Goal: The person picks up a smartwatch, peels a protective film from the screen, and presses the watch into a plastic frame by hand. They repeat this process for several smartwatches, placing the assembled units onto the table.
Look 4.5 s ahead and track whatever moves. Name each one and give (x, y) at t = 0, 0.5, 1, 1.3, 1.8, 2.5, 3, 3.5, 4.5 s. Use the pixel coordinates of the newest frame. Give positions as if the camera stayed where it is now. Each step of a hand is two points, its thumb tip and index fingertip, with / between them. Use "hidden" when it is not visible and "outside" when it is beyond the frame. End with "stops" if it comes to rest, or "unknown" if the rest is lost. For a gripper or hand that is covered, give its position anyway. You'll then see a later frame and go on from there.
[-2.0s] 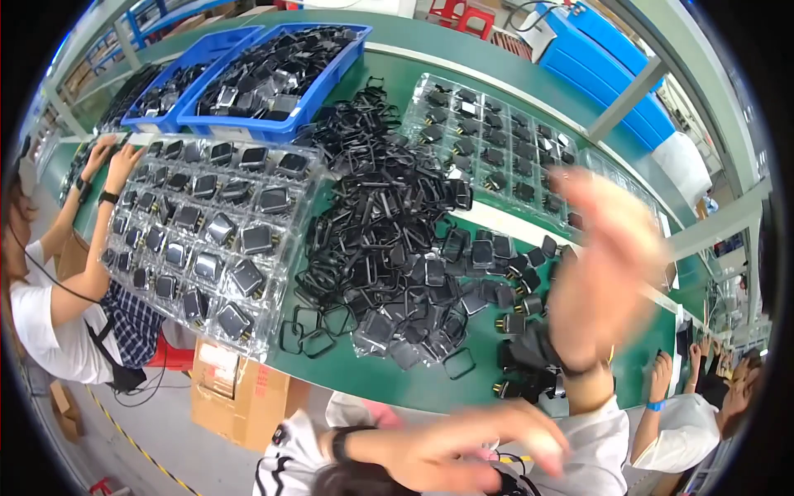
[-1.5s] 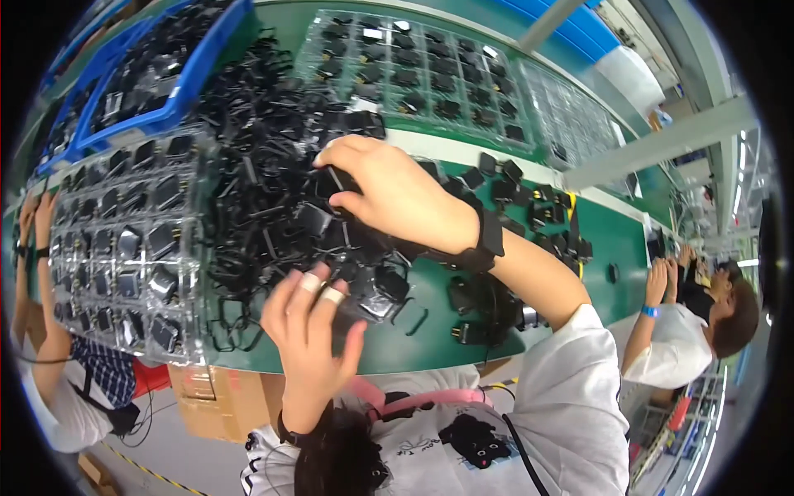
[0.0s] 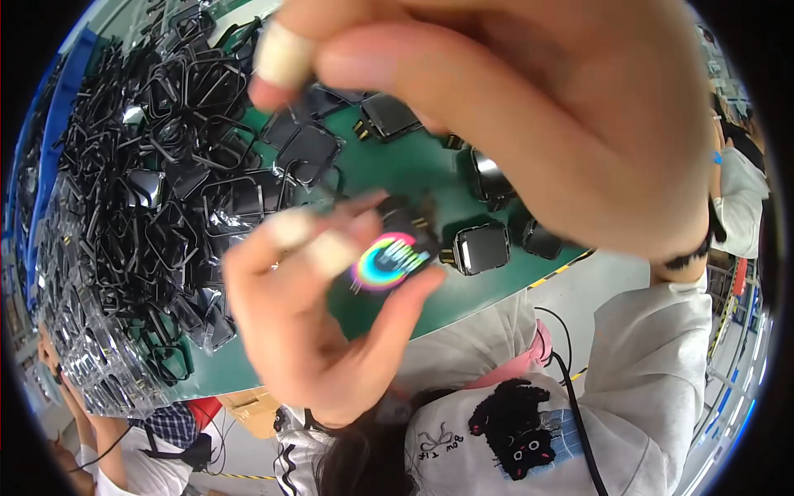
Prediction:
black smartwatch body: (395, 252) (381, 341) (314, 317) (274, 289) (314, 272) (346, 291) (385, 359) (414, 366) (400, 270)
black smartwatch body: (479, 248) (479, 248) (479, 248) (479, 248) hidden hidden hidden hidden (301, 295)
dark watch screen cover: hidden (292, 150) (297, 160) (250, 218) (329, 319) (310, 311) (345, 372) (382, 379) hidden
left hand: (413, 250)/(375, 209) (422, 358)/(366, 276) (311, 372)/(254, 291) (279, 344)/(226, 275) (342, 334)/(247, 247) (403, 344)/(301, 248) (384, 337)/(341, 319) (390, 342)/(362, 344) (304, 339)/(271, 262)
right hand: (358, 158)/(338, 112) (390, 325)/(347, 281) (344, 131)/(286, 132) (355, 186)/(284, 196) (401, 306)/(404, 346) (361, 300)/(326, 256) (403, 365)/(381, 325) (426, 347)/(398, 329) (394, 309)/(336, 278)

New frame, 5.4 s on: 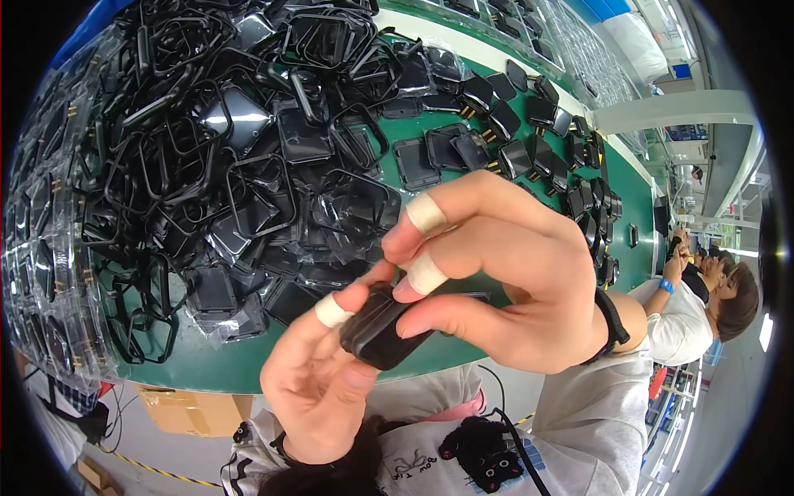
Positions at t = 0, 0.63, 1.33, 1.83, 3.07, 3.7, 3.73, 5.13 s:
black smartwatch body: (385, 327) (390, 344) (346, 332) (313, 352) (311, 317) (366, 301) (367, 302) (410, 313)
black plastic watch frame: (376, 319) (384, 338) (345, 332) (313, 351) (317, 317) (371, 302) (372, 302) hidden
dark watch screen cover: hidden hidden hidden hidden (433, 339) (412, 339) (412, 339) (422, 325)
left hand: (381, 372)/(361, 280) (379, 380)/(357, 288) (304, 362)/(294, 275) (334, 386)/(247, 273) (333, 359)/(221, 289) (406, 351)/(310, 271) (405, 350)/(313, 272) (424, 370)/(382, 285)
right hand: (407, 327)/(412, 287) (391, 331)/(384, 286) (423, 283)/(390, 284) (426, 287)/(409, 247) (469, 337)/(487, 347) (455, 349)/(456, 362) (455, 351)/(455, 363) (444, 322)/(450, 284)

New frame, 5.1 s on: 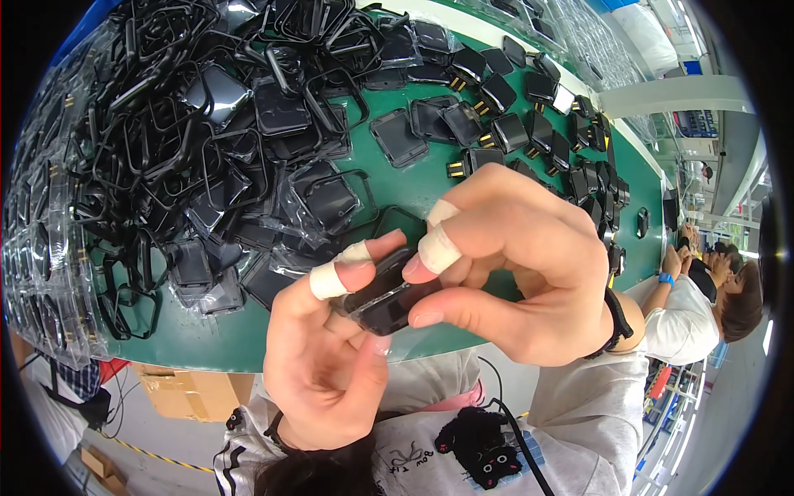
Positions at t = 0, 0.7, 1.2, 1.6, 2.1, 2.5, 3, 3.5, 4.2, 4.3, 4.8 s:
black smartwatch body: (387, 293) (405, 370) (398, 373) (408, 298) (401, 296) stops
black smartwatch body: (483, 162) (483, 162) (483, 162) (494, 167) (303, 284) (378, 304) (357, 330) (310, 322) (366, 272) (375, 285) (385, 315)
black plastic watch frame: (395, 240) (395, 240) (395, 240) (395, 240) (411, 231) (373, 301) (349, 334) (306, 325) (362, 273) hidden hidden
dark watch screen cover: (397, 305) (405, 373) (397, 376) hidden hidden hidden hidden hidden hidden hidden hidden
dark watch screen cover: (398, 136) (398, 136) (398, 136) (398, 136) (398, 136) (398, 136) (407, 139) (427, 201) (434, 310) (397, 311) (388, 319)
left hand: (402, 356)/(352, 260) (412, 366)/(352, 330) (413, 398)/(375, 388) (393, 292)/(347, 243) (310, 322)/(249, 234) (402, 369)/(348, 261) (324, 402)/(294, 250) (365, 357)/(241, 238) (392, 326)/(322, 224) (399, 340)/(338, 238) (390, 327)/(362, 286)
right hand: (423, 304)/(426, 260) (427, 367)/(423, 335) (413, 384)/(406, 344) (489, 208)/(483, 146) (445, 259)/(445, 235) (400, 311)/(404, 268) (434, 169)/(409, 115) (460, 232)/(471, 235) (466, 304)/(488, 292) (432, 313)/(439, 284) (406, 332)/(404, 283)

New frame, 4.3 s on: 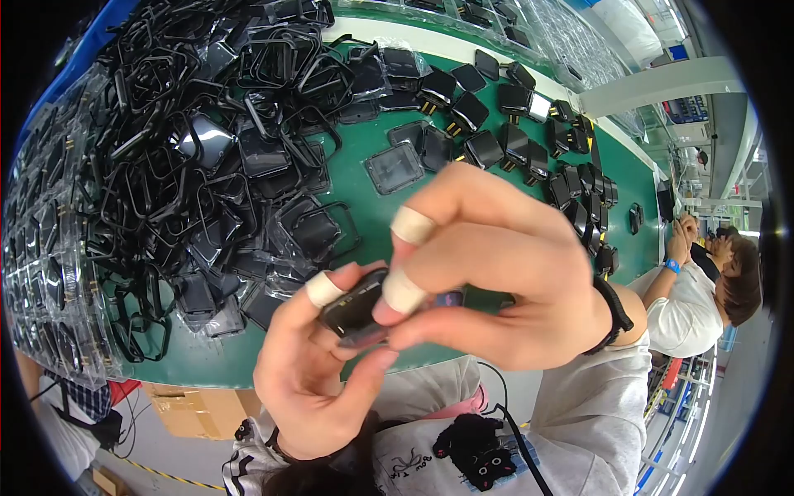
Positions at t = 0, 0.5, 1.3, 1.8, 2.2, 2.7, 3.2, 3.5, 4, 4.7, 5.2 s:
black smartwatch body: (357, 306) (368, 332) (395, 331) (430, 213) stops
black smartwatch body: (483, 148) (483, 148) (483, 148) (490, 172) (286, 301) (335, 303) (345, 332) (347, 329) (368, 265) (394, 278) (394, 280)
dark watch screen cover: (368, 330) (368, 335) (392, 334) hidden hidden hidden hidden hidden hidden hidden hidden
dark watch screen cover: (435, 146) (435, 146) (435, 146) (435, 146) (435, 146) (435, 146) (435, 146) (449, 140) (428, 280) (472, 223) (523, 317)
left hand: (388, 353)/(327, 264) (379, 342)/(348, 307) (412, 354)/(373, 333) (423, 279)/(384, 222) (291, 344)/(249, 248) (351, 345)/(311, 259) (372, 389)/(288, 263) (396, 372)/(300, 307) (397, 352)/(330, 277) (353, 293)/(380, 238) (397, 319)/(372, 266)
right hand: (410, 329)/(411, 304) (389, 346)/(381, 304) (422, 352)/(416, 310) (492, 202)/(486, 149) (345, 158)/(347, 132) (382, 319)/(375, 304) (464, 161)/(445, 121) (461, 171)/(437, 131) (449, 287)/(460, 296) (478, 226)/(483, 216) (489, 302)/(498, 261)

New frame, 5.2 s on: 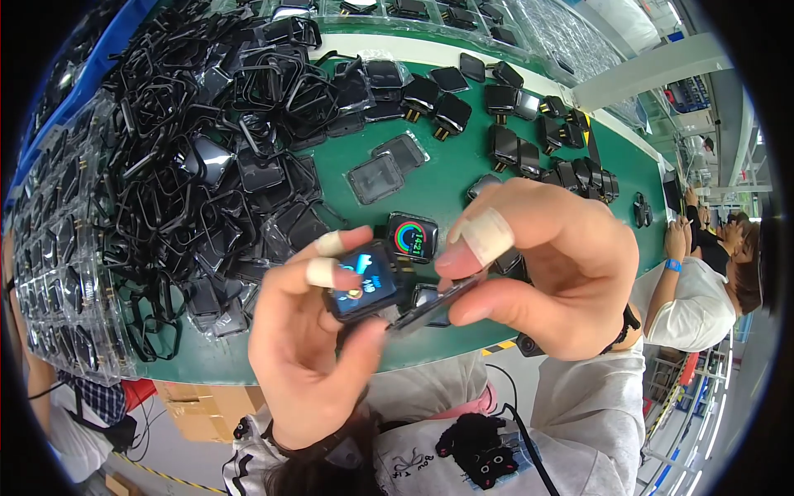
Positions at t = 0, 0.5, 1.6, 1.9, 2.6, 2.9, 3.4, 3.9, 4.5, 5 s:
black smartwatch body: (363, 280) (377, 299) (392, 351) (393, 341) (387, 306) (384, 293) (384, 271) (369, 285) stops
black smartwatch body: (453, 112) (453, 112) (453, 112) (453, 112) (453, 112) (453, 112) (453, 112) (457, 120) (303, 282) (320, 303)
black plastic watch frame: hidden hidden hidden hidden hidden hidden hidden hidden (327, 104) (321, 298)
dark watch screen cover: (434, 305) (388, 306) (393, 352) (392, 342) hidden hidden hidden hidden hidden hidden
left hand: (377, 319)/(346, 268) (404, 353)/(357, 258) (377, 349)/(369, 344) (370, 342)/(370, 319) (448, 336)/(447, 292) (380, 304)/(339, 261) (379, 290)/(361, 264) (392, 303)/(328, 244) (335, 317)/(259, 233) (326, 344)/(299, 279)
right hand: (458, 299)/(453, 258) (419, 292)/(400, 255) (405, 363)/(404, 335) (409, 353)/(413, 326) (432, 234)/(425, 196) (419, 298)/(410, 258) (414, 273)/(401, 241) (465, 145)/(447, 94) (332, 100)/(321, 74) (337, 302)/(312, 253)

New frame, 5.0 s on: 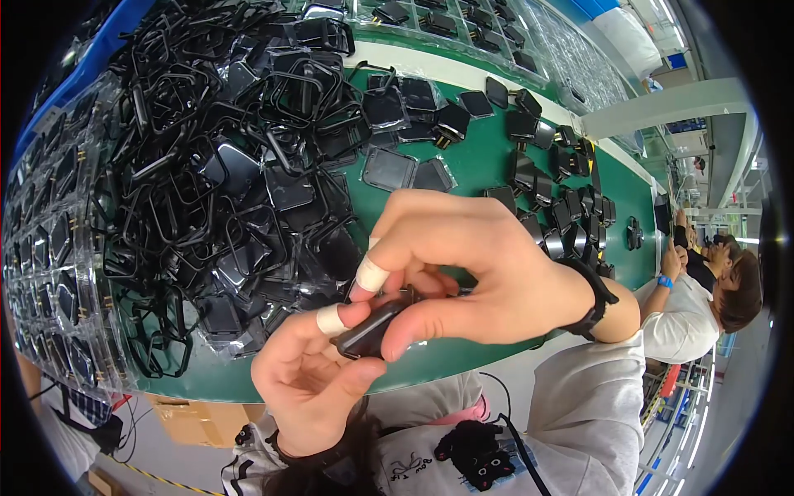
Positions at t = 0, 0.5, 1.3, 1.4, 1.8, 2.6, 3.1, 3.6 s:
black smartwatch body: (372, 327) (317, 303) (355, 292) (361, 294) (388, 322) (409, 374) (399, 343) (389, 370)
black plastic watch frame: (372, 322) (317, 303) (354, 291) (360, 293) hidden hidden hidden hidden
dark watch screen cover: (388, 170) (393, 180) (413, 337) (414, 345) (393, 329) (407, 376) (398, 343) (388, 371)
left hand: (371, 365)/(345, 302) (310, 338)/(271, 271) (359, 328)/(311, 264) (365, 332)/(317, 269) (400, 350)/(341, 278) (404, 376)/(372, 360) (380, 344)/(334, 326) (382, 371)/(347, 376)
right hand: (390, 327)/(370, 281) (422, 204)/(391, 159) (443, 316)/(440, 298) (434, 328)/(436, 309) (403, 324)/(403, 290) (412, 375)/(414, 349) (423, 345)/(419, 317) (424, 356)/(439, 321)

